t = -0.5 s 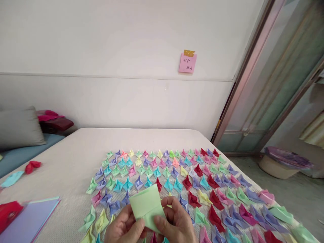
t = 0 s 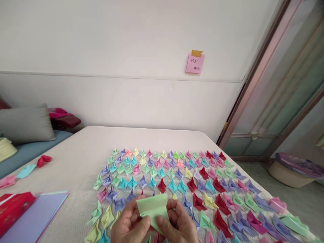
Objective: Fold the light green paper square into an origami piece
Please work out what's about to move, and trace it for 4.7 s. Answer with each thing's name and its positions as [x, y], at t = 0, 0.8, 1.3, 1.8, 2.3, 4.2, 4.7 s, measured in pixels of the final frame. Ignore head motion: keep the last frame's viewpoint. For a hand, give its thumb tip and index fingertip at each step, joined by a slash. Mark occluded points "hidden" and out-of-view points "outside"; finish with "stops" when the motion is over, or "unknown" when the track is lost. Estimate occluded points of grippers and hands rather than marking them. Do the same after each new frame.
light green origami paper: [153, 209] [154, 205] [152, 210] [137, 205] [157, 231] [153, 215] [162, 209]
right hand: [159, 213]/[160, 209] [154, 222]/[153, 208] [151, 234]/[154, 217] [169, 214]/[174, 193] [171, 234]/[163, 213] [166, 228]/[163, 214] [170, 220]/[167, 202]

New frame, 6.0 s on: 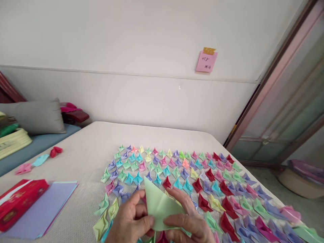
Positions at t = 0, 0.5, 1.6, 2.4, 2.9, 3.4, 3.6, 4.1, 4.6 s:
light green origami paper: [160, 207] [164, 209] [164, 207] [165, 211] [167, 205] [168, 204] [166, 204] stops
left hand: [159, 214]/[156, 194] [166, 224]/[159, 197] [170, 221]/[160, 199] unknown
right hand: [168, 235]/[164, 227] [169, 214]/[181, 222] [172, 215]/[180, 212] [166, 217]/[175, 219] [171, 209]/[180, 216] [170, 207]/[178, 216] [169, 207]/[176, 216] [167, 207]/[173, 214] [167, 209]/[175, 216]

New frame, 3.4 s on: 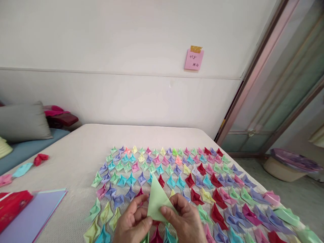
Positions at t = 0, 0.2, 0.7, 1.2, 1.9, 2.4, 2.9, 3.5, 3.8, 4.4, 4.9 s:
light green origami paper: [159, 202] [158, 203] [156, 202] [156, 202] [156, 201] [154, 201] [154, 203] [149, 200] [141, 197] [159, 204] [162, 205]
left hand: [154, 212]/[148, 195] [155, 212]/[147, 196] [153, 210]/[145, 194] [154, 210]/[145, 192] [158, 211]/[146, 193] [154, 207]/[143, 190] [152, 209]/[142, 190] [149, 205]/[136, 188] [141, 199]/[129, 185] [150, 205]/[145, 188] [145, 203]/[145, 188]
right hand: [161, 205]/[170, 213] [160, 205]/[167, 213] [158, 205]/[165, 212] [157, 208]/[166, 214] [160, 207]/[166, 215] [157, 209]/[162, 213] [151, 220]/[152, 230] [156, 227]/[154, 229] [163, 223]/[160, 218] [164, 203]/[165, 210] [166, 202]/[170, 212]

